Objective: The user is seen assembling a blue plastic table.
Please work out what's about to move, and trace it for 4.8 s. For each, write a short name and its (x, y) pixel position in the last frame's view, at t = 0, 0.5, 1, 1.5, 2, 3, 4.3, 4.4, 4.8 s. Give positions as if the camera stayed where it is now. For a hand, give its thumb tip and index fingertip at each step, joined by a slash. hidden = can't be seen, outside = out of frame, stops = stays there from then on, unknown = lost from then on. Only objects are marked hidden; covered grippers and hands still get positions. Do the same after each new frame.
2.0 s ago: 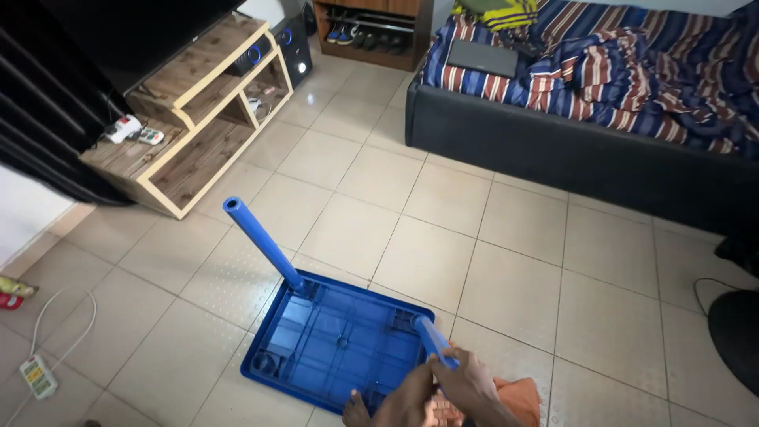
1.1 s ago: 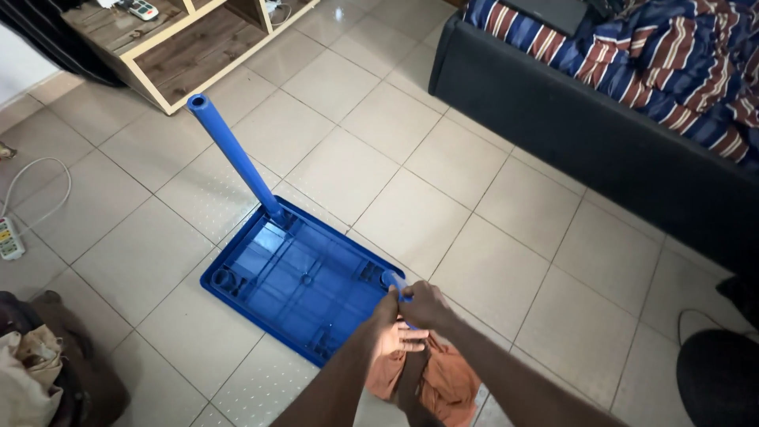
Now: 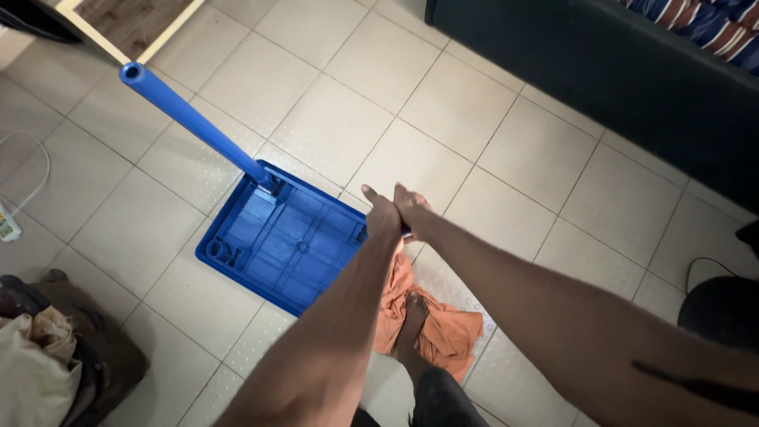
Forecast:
left hand: (364, 186)/(392, 212) (370, 203)/(389, 222) (364, 212)/(384, 221) (360, 215)/(379, 217) (358, 212)/(376, 216) (359, 213)/(363, 228) (352, 202)/(371, 203) (353, 199)/(374, 202) (336, 206)/(352, 215)
right hand: (398, 183)/(395, 209) (400, 206)/(409, 221) (396, 201)/(405, 218) (392, 207)/(402, 216) (390, 200)/(398, 214) (387, 207)/(404, 215) (349, 178)/(353, 192) (350, 177)/(355, 192) (334, 192)/(347, 200)

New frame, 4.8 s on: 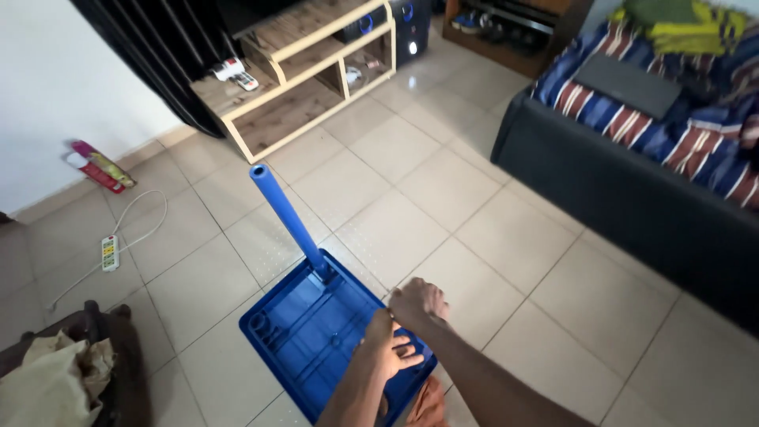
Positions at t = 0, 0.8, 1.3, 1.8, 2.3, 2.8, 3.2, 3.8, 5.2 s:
left hand: (394, 308)/(403, 320) outside outside unknown
right hand: (397, 295)/(405, 305) outside outside unknown

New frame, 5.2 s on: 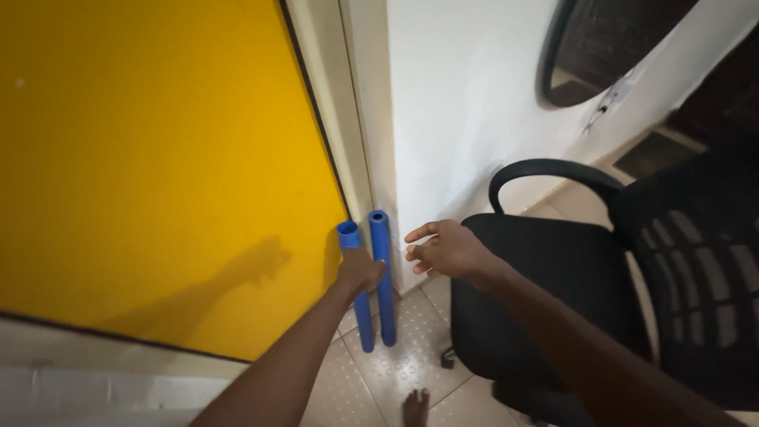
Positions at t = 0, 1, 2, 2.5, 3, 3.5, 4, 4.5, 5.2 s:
blue plastic table leg: (358, 291) (413, 342) outside hidden hidden hidden hidden hidden outside
left hand: (381, 261)/(369, 262) (419, 338)/(435, 323) unknown
right hand: (411, 248)/(409, 244) (480, 339)/(481, 325) unknown

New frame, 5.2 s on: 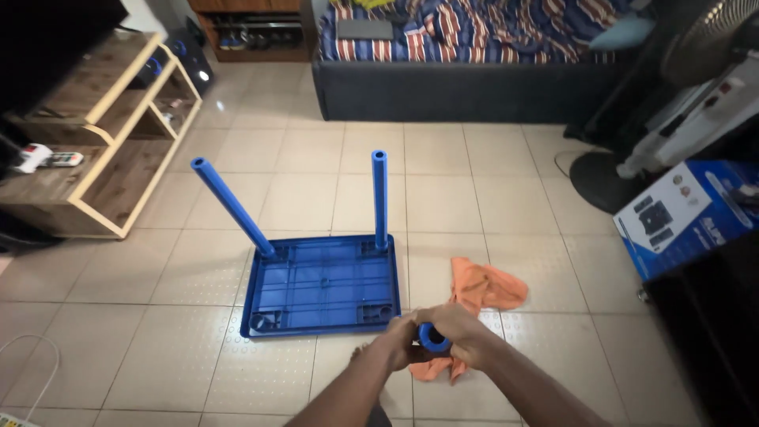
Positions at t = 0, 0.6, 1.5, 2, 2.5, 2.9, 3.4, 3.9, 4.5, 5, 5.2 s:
blue plastic table leg: (432, 336) (378, 301) (372, 298) (370, 299) hidden hidden hidden (354, 272) (352, 266) (350, 261) (349, 259)
left hand: (422, 309)/(434, 320) (375, 277)/(384, 298) (361, 283)/(372, 301) (360, 277)/(359, 301) (361, 241)/(379, 267) (350, 235)/(364, 252) (349, 246)/(365, 255) (336, 238)/(351, 248) (331, 232)/(347, 243) stops
right hand: (418, 312)/(414, 322) (376, 277)/(373, 287) (361, 282)/(364, 291) (363, 286)/(363, 296) (384, 264)/(380, 268) (371, 275)/(376, 250) (375, 249)/(370, 255) (371, 260)/(365, 265) (361, 241)/(356, 247) stops

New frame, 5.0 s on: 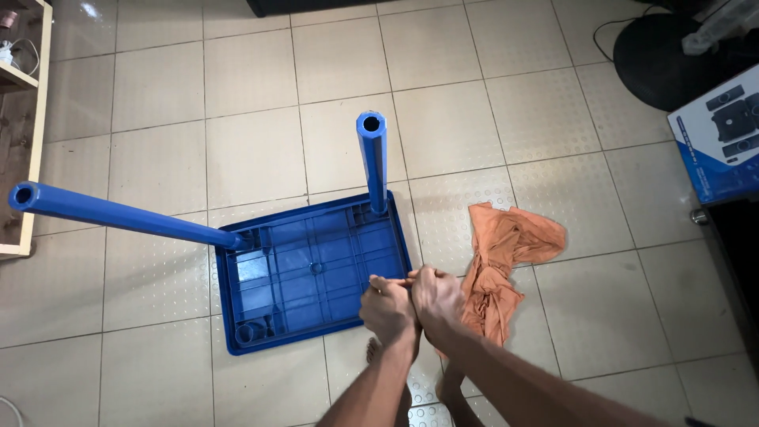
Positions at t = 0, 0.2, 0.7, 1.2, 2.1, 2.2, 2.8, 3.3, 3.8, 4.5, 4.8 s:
blue plastic table leg: (402, 288) (401, 286) hidden hidden hidden hidden hidden hidden (431, 357) stops
left hand: (374, 276)/(406, 286) (379, 281)/(410, 290) (380, 277)/(411, 288) (411, 254)/(414, 280) (424, 255)/(420, 276) (424, 259)/(421, 279) (423, 261)/(419, 280) (443, 254)/(432, 271) (461, 213)/(458, 238) unknown
right hand: (424, 271)/(414, 278) (433, 277)/(417, 286) (434, 272)/(421, 278) (440, 268)/(427, 277) (391, 333)/(402, 334) (390, 341)/(402, 340) (384, 334)/(386, 342) (444, 278)/(437, 294) (487, 223)/(466, 241) unknown

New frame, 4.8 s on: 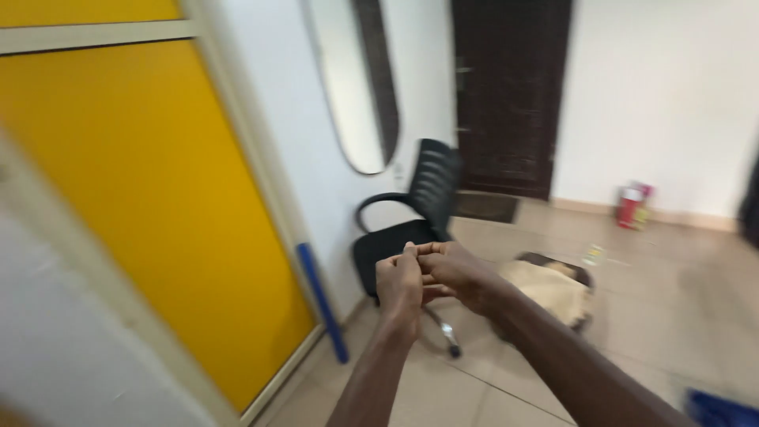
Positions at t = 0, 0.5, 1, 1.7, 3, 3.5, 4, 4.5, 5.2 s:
blue plastic table leg: (323, 302) (323, 302) (323, 302) (296, 257) hidden (356, 263) (491, 232) (575, 182) (641, 228)
left hand: (410, 243)/(434, 255) (257, 266)/(280, 272) (259, 213)/(275, 225) (290, 214)/(292, 224) (294, 279)/(302, 272) (318, 196)/(330, 194) (384, 103)/(397, 80) (417, 148)/(443, 134) (451, 183)/(483, 144)
right hand: (411, 260)/(403, 265) (267, 276)/(264, 285) (265, 226)/(263, 235) (291, 199)/(294, 204) (300, 229)/(305, 233) (323, 237)/(343, 229) (392, 156)/(426, 156) (401, 92)/(457, 85) (406, 73)/(487, 14)

